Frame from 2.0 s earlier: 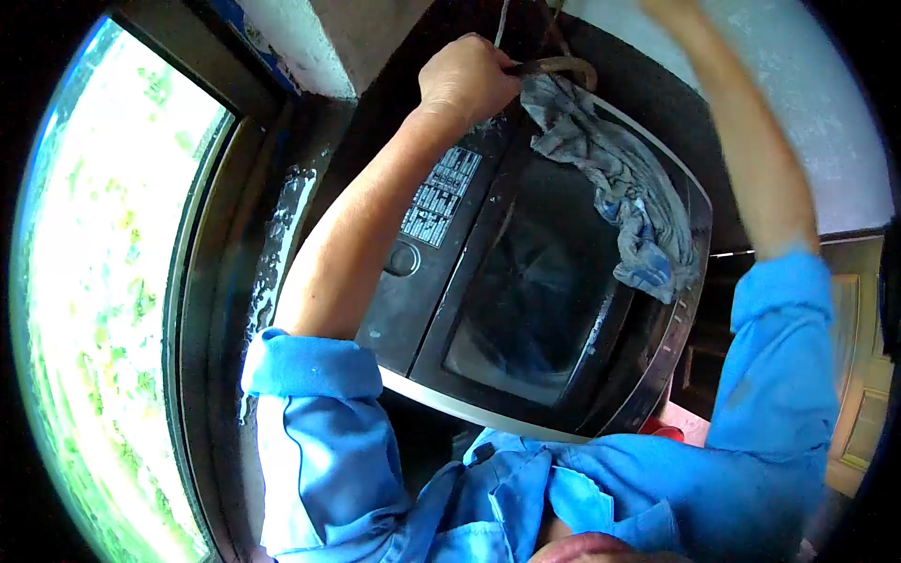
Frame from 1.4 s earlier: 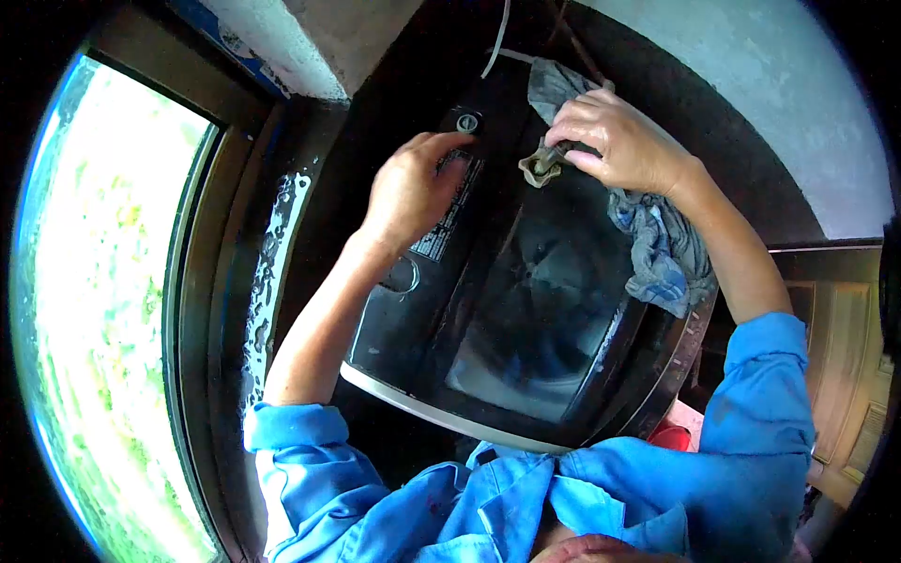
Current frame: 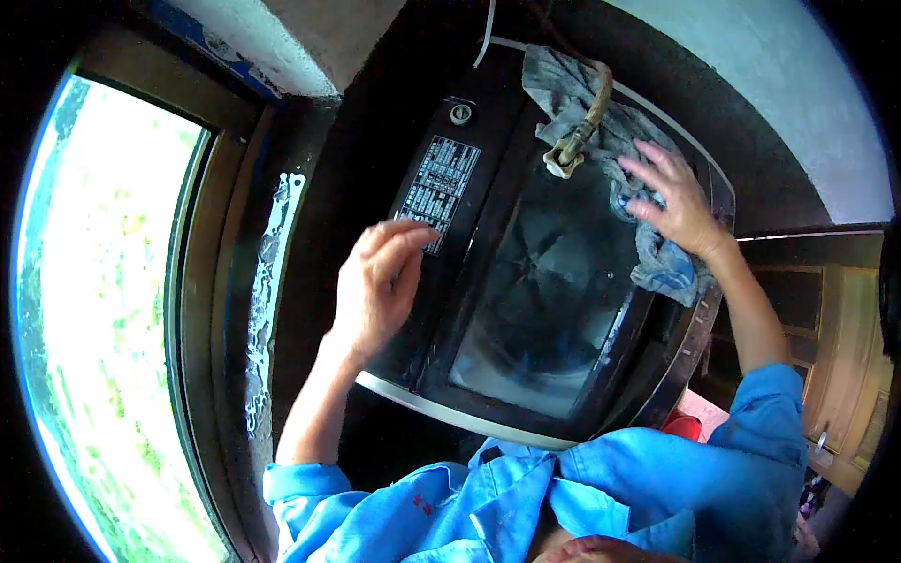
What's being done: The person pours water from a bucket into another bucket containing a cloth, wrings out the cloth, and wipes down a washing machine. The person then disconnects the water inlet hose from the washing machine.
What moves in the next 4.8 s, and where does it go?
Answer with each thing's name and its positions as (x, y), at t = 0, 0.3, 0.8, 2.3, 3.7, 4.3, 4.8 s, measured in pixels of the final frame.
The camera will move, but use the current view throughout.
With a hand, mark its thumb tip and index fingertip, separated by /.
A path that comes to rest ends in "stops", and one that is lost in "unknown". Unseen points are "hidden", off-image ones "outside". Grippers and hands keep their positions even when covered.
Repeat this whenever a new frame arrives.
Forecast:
gray and blue cloth: (619, 148) (624, 206) (486, 327) (548, 415) (656, 258) (633, 324) (616, 426)
left hand: (409, 253)/(430, 233) (418, 327)/(435, 315) (409, 379)/(383, 359) (453, 418)/(442, 400) (591, 562)/(579, 559) (584, 491)/(576, 482) (590, 445)/(598, 425)
right hand: (633, 199)/(630, 153) (609, 222)/(613, 190) (429, 371)/(411, 361) (492, 426)/(480, 411) (692, 249)/(684, 242) (658, 327)/(653, 318) (628, 428)/(621, 422)

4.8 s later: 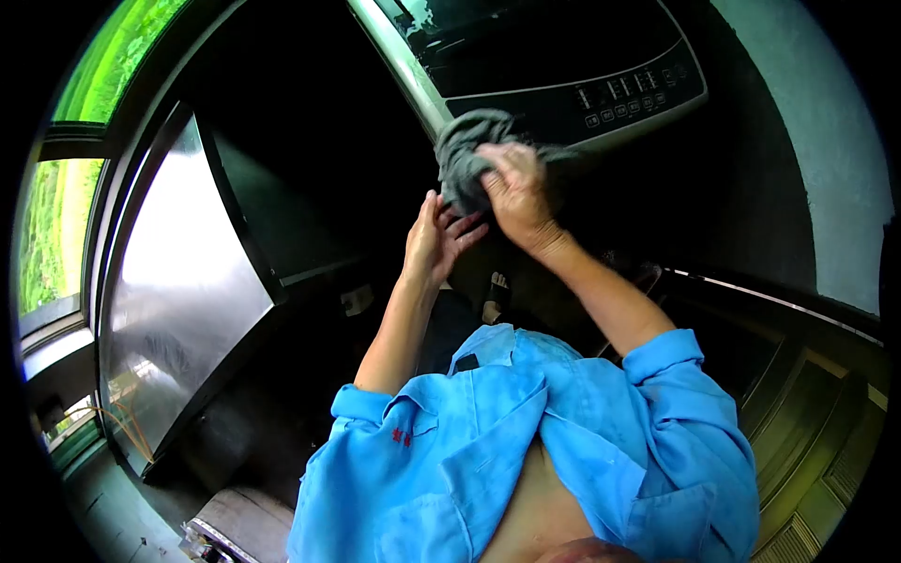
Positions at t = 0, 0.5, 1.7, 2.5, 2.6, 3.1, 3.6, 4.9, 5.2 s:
gray and blue cloth: (472, 155) (409, 134) (541, 98) (469, 98) (495, 91) (606, 93) (503, 87) outside (482, 5)
left hand: (431, 189)/(457, 190) (360, 201)/(369, 180) (323, 211)/(314, 190) (424, 135)/(420, 112) (437, 137)/(432, 111) (482, 158)/(470, 109) (456, 139)/(444, 98) (463, 122)/(436, 84) (475, 36)/(448, 9)
right hand: (484, 173)/(479, 151) (470, 111)/(438, 99) (607, 78)/(616, 63) (478, 110)/(476, 83) (524, 87)/(524, 62) (638, 70)/(654, 54) (497, 110)/(490, 78) outside (478, 26)/(461, 6)

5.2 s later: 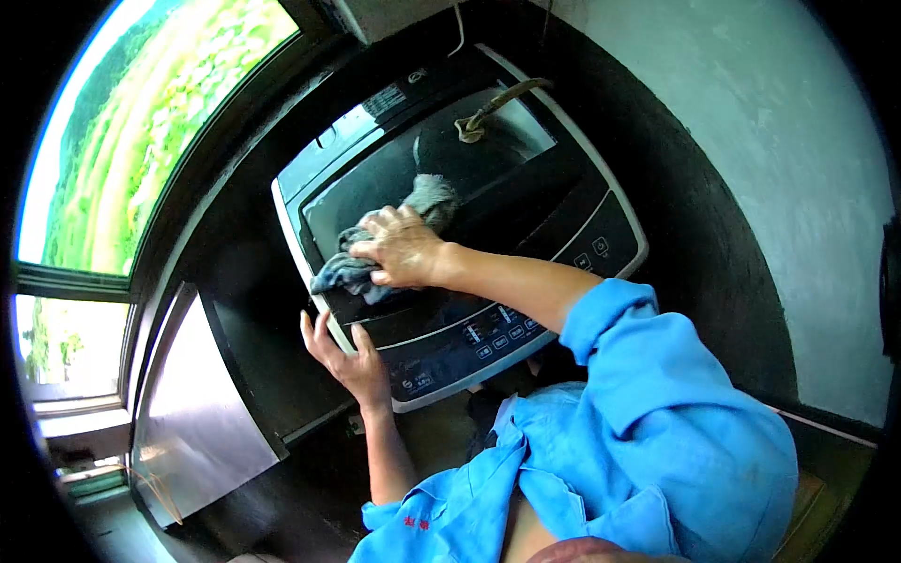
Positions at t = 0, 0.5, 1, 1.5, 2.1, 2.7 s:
gray and blue cloth: (380, 242) (509, 164) (487, 115) (465, 85) (514, 148) (533, 117)
brown water inlet hose: (503, 99) (527, 85) (479, 37) (505, 48) (542, 41) (561, 63)
left hand: (357, 322)/(328, 305) (509, 103)/(494, 92) (442, 42)/(426, 38) (476, 51)/(463, 42) (525, 43)/(504, 36) (571, 52)/(572, 59)
right hand: (375, 277)/(359, 253) (461, 225)/(449, 190) (487, 129)/(480, 102) (395, 102)/(390, 83) (516, 180)/(505, 147) (600, 94)/(599, 77)

